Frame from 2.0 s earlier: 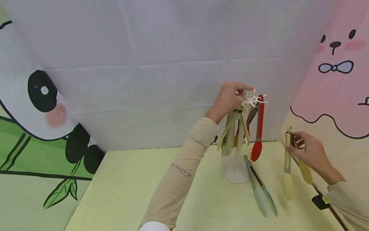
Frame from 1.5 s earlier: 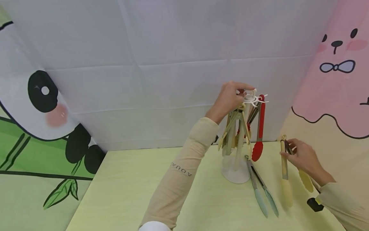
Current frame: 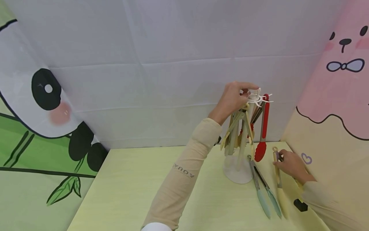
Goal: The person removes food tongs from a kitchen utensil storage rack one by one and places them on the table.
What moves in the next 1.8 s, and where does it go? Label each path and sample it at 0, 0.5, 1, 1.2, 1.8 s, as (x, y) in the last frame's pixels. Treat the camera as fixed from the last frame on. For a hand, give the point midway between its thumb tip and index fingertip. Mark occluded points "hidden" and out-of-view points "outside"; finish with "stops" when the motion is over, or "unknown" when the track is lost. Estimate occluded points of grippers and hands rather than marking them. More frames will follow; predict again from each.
large yellow-tipped tongs: (284, 181) (279, 181) (277, 183) stops

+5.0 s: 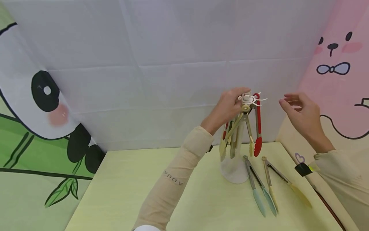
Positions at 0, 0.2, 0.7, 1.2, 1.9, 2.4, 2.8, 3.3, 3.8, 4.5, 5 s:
left hand: (240, 95) (240, 96) (237, 97) (237, 105) (238, 122) (239, 126) (237, 126) (236, 126) (236, 126) (235, 127) (232, 130)
right hand: (276, 100) (271, 93) (261, 85) (247, 86) (239, 93) stops

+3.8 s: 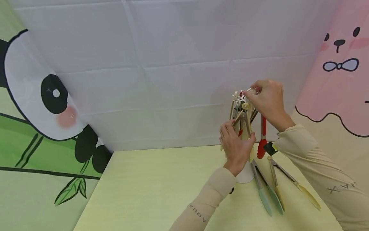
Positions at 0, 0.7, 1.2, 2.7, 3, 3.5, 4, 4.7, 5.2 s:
small yellow-tipped steel tongs: (243, 130) (241, 130) (239, 133) (221, 147) (218, 150) (218, 156) (216, 161) (219, 168) (220, 169)
left hand: (239, 126) (238, 126) (235, 130) (216, 138) (214, 141) (213, 145) (211, 151) (213, 156) (214, 157)

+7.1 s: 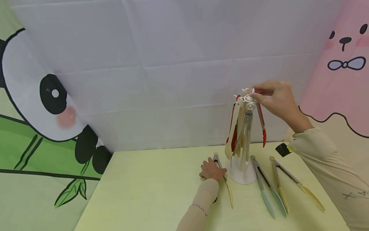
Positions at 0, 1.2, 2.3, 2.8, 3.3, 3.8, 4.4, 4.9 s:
small yellow-tipped steel tongs: (221, 176) (218, 178) (216, 186) stops
white-tipped steel tongs: (247, 133) (247, 133) (247, 133) (247, 133) (247, 133) (247, 133) (239, 133) (239, 133)
left hand: (212, 163) (208, 157) (213, 134) (214, 130) (221, 129) (228, 130) (234, 131) (235, 132)

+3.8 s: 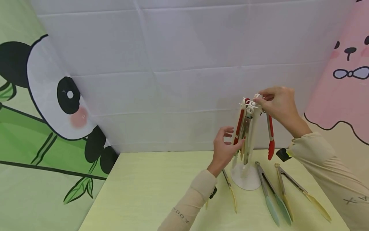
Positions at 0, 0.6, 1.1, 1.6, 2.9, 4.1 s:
white-tipped steel tongs: (246, 136) (245, 136) (245, 136) (245, 137) (237, 139) (214, 146)
left hand: (233, 134) (239, 135) (241, 136) (240, 137) (234, 138) (211, 142)

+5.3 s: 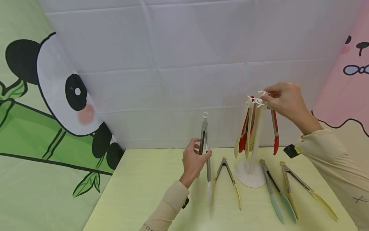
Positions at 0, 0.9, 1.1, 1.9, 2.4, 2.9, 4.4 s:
white-tipped steel tongs: (205, 157) (202, 166) (201, 166) (202, 171) (203, 174) (204, 177) (204, 182)
left hand: (201, 145) (197, 150) (197, 151) (197, 155) (197, 158) (199, 161) (198, 166)

